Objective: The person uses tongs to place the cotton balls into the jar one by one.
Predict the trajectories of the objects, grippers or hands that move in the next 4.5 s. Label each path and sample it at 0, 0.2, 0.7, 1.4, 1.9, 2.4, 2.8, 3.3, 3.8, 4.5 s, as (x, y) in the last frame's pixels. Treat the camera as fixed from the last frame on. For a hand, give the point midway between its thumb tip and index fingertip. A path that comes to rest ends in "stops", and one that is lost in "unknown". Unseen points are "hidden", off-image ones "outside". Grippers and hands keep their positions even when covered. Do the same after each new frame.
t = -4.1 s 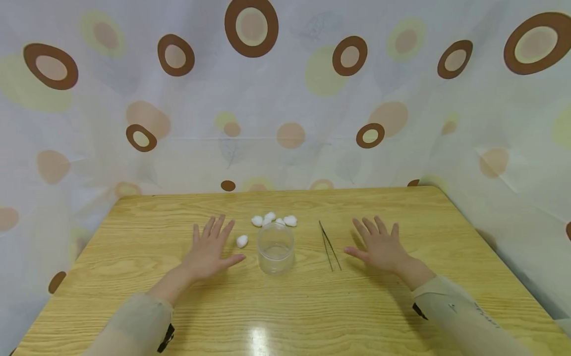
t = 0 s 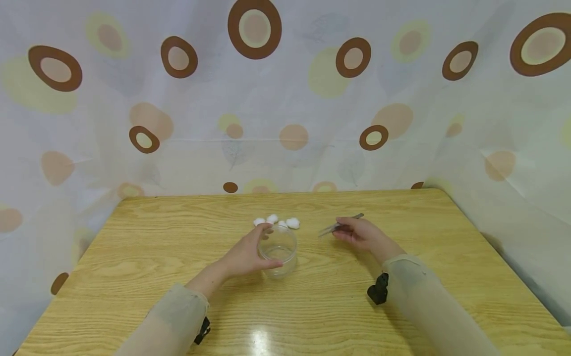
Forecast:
metal tweezers: (341, 224) (341, 222) (332, 215) (321, 216) (322, 216) (330, 214) (335, 214) (339, 211) (325, 212) (312, 220)
white cotton ball: (293, 223) (293, 223) (293, 223) (293, 223) (293, 222) (301, 220) (304, 219) (306, 218) (291, 225) (277, 256)
right hand: (342, 218) (342, 216) (332, 209) (323, 209) (325, 209) (332, 207) (337, 207) (339, 204) (325, 206) (315, 214)

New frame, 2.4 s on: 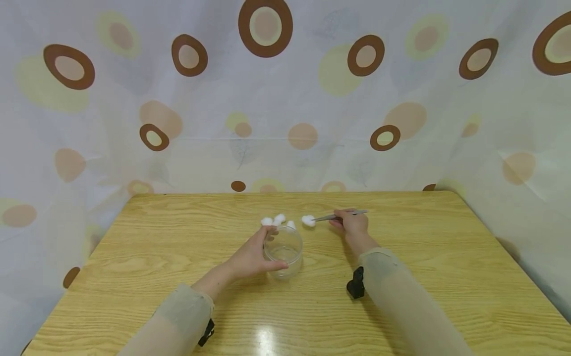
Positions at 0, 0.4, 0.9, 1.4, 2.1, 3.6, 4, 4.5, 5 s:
metal tweezers: (338, 216) (343, 215) (348, 212) (333, 214) (320, 221) (316, 215) (314, 215) (318, 215) (324, 211)
white cotton ball: (309, 221) (312, 220) (314, 220) (299, 226) (285, 257) hidden hidden hidden hidden
right hand: (341, 208) (346, 209) (348, 206) (333, 208) (324, 216) (318, 209) (314, 210) (320, 209) (327, 205)

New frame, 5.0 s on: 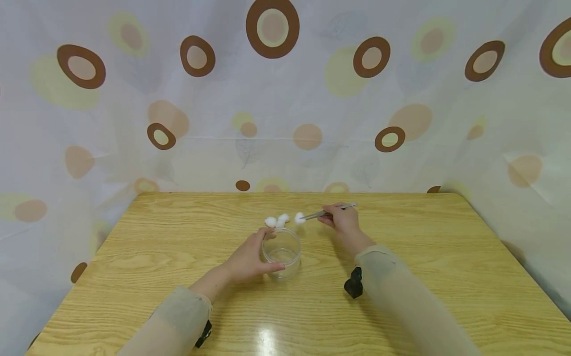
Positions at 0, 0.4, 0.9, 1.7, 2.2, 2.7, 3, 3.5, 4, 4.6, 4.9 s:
metal tweezers: (328, 212) (330, 214) (319, 225) (318, 225) (318, 223) (320, 213) (317, 210) (308, 212) (305, 213) (308, 213) (312, 210)
white cotton ball: (300, 219) (299, 221) (288, 236) (285, 237) (288, 254) (280, 253) stops
right hand: (331, 205) (332, 208) (323, 219) (320, 219) (322, 216) (324, 206) (320, 203) (310, 205) (306, 207) (310, 207) (315, 204)

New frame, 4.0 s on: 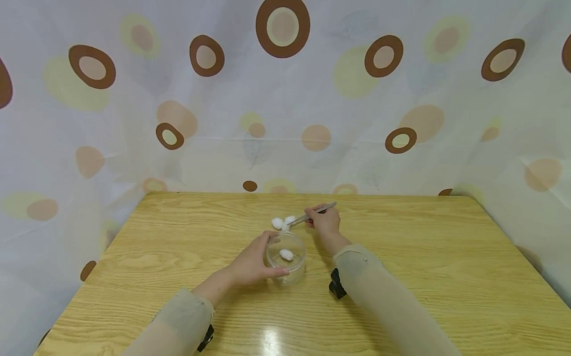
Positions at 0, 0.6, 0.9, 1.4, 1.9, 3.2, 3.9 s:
metal tweezers: (312, 215) (316, 214) (320, 211) (332, 204) (333, 213) (325, 211) (319, 211)
white cotton ball: (285, 227) (286, 226) (289, 220) (297, 212) (296, 222) (288, 280) (288, 279)
right hand: (314, 209) (318, 208) (323, 205) (336, 198) (336, 206) (330, 204) (321, 204)

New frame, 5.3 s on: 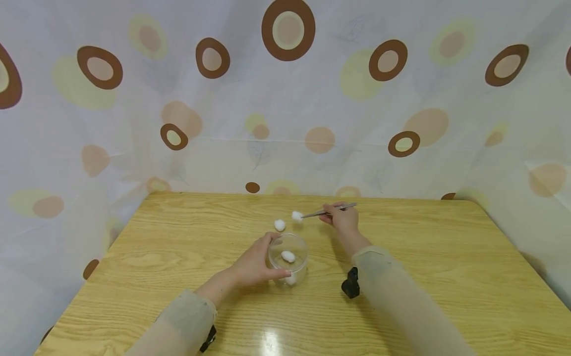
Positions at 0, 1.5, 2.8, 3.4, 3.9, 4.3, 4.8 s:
metal tweezers: (328, 211) (328, 226) (314, 209) (307, 208) (301, 211) (303, 211) (312, 210)
white cotton ball: (297, 216) (293, 244) (292, 268) stops
right hand: (333, 204) (332, 219) (316, 203) (308, 204) (302, 207) (305, 206) (315, 203)

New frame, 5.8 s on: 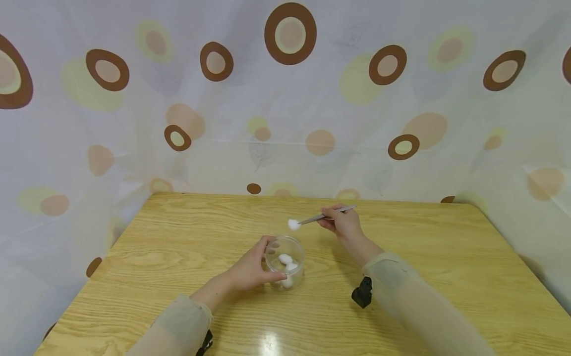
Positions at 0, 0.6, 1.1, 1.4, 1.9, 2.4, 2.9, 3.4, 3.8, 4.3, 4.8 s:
clear plastic jar: (285, 262) (286, 262) (285, 262) (285, 263) (268, 264) (242, 261) (225, 250) (227, 250) (226, 251) (226, 250) (232, 250)
metal tweezers: (326, 216) (329, 222) (320, 229) (317, 229) (317, 224) (298, 226) (294, 229) (288, 229) (288, 230) (303, 226) (319, 223)
white cotton ball: (285, 259) (286, 259) (285, 259) (286, 259) (269, 261) (244, 258) (229, 248) (229, 248) (228, 249) (229, 248) (234, 248)
white cotton ball: (287, 283) (288, 282) (288, 282) (287, 283) (272, 284) (247, 280) (233, 268) (234, 268) stops
white cotton ball: (292, 268) (293, 268) (292, 268) (292, 268) (276, 270) (252, 267) (238, 256) (237, 256) (237, 255) (237, 256) (243, 256)
white cotton ball: (294, 224) (295, 236) (286, 247) (278, 265) (262, 267) (237, 266) (223, 255) (222, 255) (222, 254) (223, 255) (227, 254)
white cotton ball: hidden hidden hidden hidden (264, 245) (264, 245) (264, 245) (264, 245) (264, 245) (276, 242) (290, 235)
left hand: (289, 253) (290, 253) (291, 254) (290, 254) (274, 256) (248, 253) (233, 243) (233, 242) (233, 243) (233, 242) (239, 241)
right hand: (330, 209) (333, 215) (323, 222) (321, 222) (321, 216) (301, 219) (298, 221) (291, 224) (292, 223) (306, 220) (323, 216)

